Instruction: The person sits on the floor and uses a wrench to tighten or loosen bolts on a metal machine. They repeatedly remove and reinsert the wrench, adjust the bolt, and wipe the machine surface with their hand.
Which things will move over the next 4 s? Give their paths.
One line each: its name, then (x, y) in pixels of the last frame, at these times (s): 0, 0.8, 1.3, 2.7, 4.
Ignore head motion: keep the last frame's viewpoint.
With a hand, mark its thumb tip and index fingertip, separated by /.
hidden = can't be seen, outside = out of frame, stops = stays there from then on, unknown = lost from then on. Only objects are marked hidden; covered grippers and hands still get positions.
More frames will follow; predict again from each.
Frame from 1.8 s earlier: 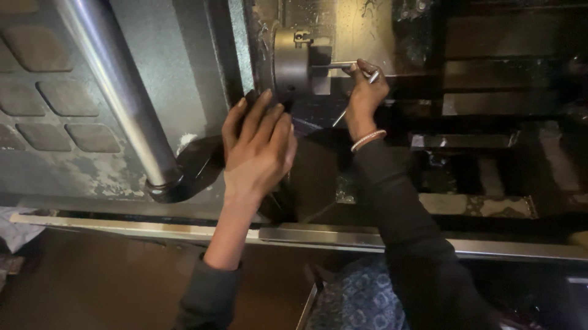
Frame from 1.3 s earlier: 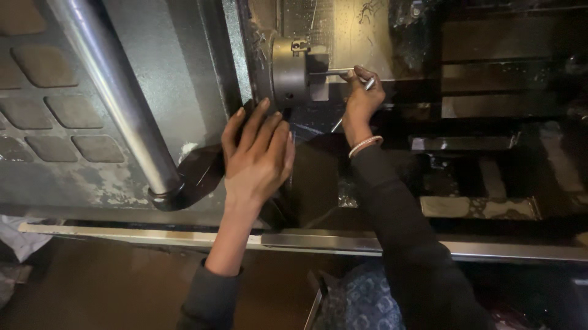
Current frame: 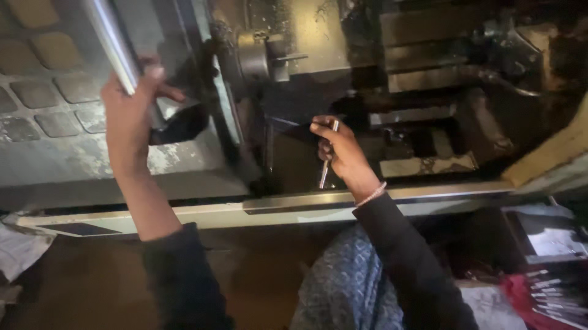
gray sliding machine door with steel handle: (92, 119) (169, 124) (327, 95) (431, 58) (418, 65)
shiny machined steel rod: (329, 154) (399, 185) outside outside outside
left hand: (162, 67)/(154, 56) (258, 76)/(253, 74) (506, 25)/(483, 25) outside outside/(585, 7)
right hand: (315, 129)/(317, 121) (397, 149)/(401, 149) outside outside outside

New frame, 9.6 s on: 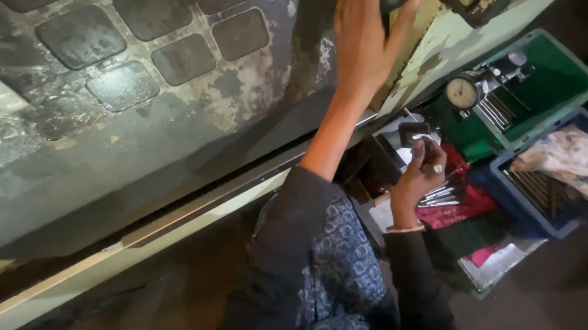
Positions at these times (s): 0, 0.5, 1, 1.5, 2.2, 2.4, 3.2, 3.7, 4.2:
shiny machined steel rod: (436, 169) (390, 164) (409, 182) (387, 160) (377, 182) (381, 185) (408, 189) (395, 178) (378, 192)
set of flat metal snap gauges: (413, 136) (361, 152) (367, 172) (364, 178) (360, 199) (360, 199) (363, 167) (368, 176) (372, 174)
left hand: (406, 24)/outside (335, 149)/(347, 139) (349, 168)/(357, 168) (349, 171)/(361, 177) (358, 177)/(364, 189) (358, 178)/(367, 189) (351, 158)/(361, 163) (362, 154)/(365, 157) (366, 152)/(372, 154)
right hand: (419, 142)/(423, 142) (373, 151)/(368, 151) (380, 167)/(376, 166) (394, 168)/(387, 161) (391, 198)/(393, 177) (388, 202)/(385, 186) (388, 201)/(392, 186) (388, 192)/(399, 173) (387, 200)/(387, 189)

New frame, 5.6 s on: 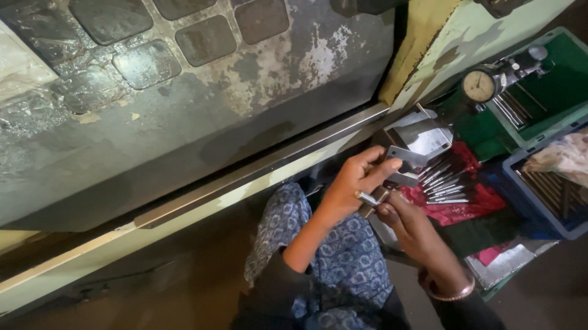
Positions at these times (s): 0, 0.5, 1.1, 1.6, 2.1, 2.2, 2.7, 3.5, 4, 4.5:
shiny machined steel rod: (374, 203) (378, 197) (367, 182) (408, 146) (401, 137) (410, 139) (460, 128) (474, 121) (509, 96) hidden
set of flat metal snap gauges: (393, 176) (394, 166) (358, 152) (366, 147) (365, 147) (370, 144) (415, 136) (415, 136) hidden hidden
left hand: (398, 164)/(397, 168) (388, 153)/(390, 158) (345, 129)/(353, 131) (350, 142)/(358, 136) (347, 146)/(357, 134) (350, 147)/(353, 133) (347, 153)/(357, 150) outside outside outside
right hand: (382, 208)/(377, 206) (370, 212)/(372, 202) (360, 182)/(364, 175) (385, 146)/(384, 146) (384, 145)/(381, 144) (393, 145)/(391, 143) (454, 128)/(462, 126) (475, 123)/(476, 120) (501, 95)/(502, 97) (476, 137)/(495, 136)

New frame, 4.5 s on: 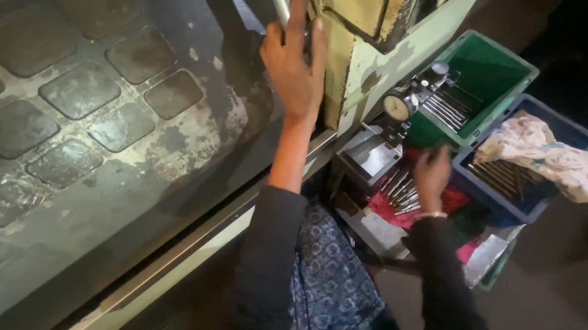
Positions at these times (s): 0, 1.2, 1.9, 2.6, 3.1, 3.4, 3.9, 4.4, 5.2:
dull steel rod: hidden (386, 181) (357, 122) (294, 30) (288, 36) (283, 39) (288, 38) stops
left hand: (320, 25)/outside (321, 37)/(303, 10) (320, 47)/(300, 7) (189, 56)/(165, 16) (192, 59)/(169, 22) (195, 60)/(172, 23) (196, 59)/(175, 21) (194, 57)/(174, 17) (199, 59)/(180, 18)
right hand: (422, 149)/(438, 144) (394, 170)/(384, 176) (366, 110)/(348, 104) (277, 9)/outside (267, 8)/outside (261, 8)/outside (263, 2)/outside outside (269, 1)/outside

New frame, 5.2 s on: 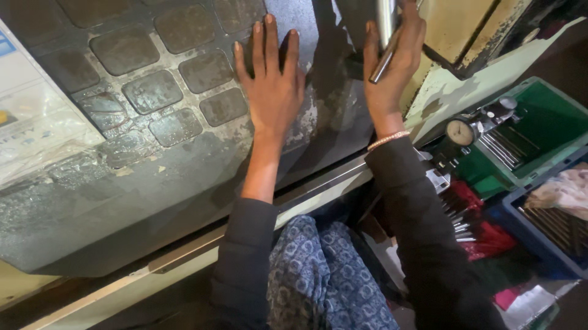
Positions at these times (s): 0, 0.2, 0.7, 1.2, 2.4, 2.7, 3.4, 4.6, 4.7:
right hand: (373, 23)/outside (373, 23)/outside (373, 21)/outside (373, 24)/(405, 1) (369, 29)/(399, 8) (367, 30)/(397, 9) (365, 32)/(394, 14) (362, 31)/(385, 17) (362, 31)/(384, 19)

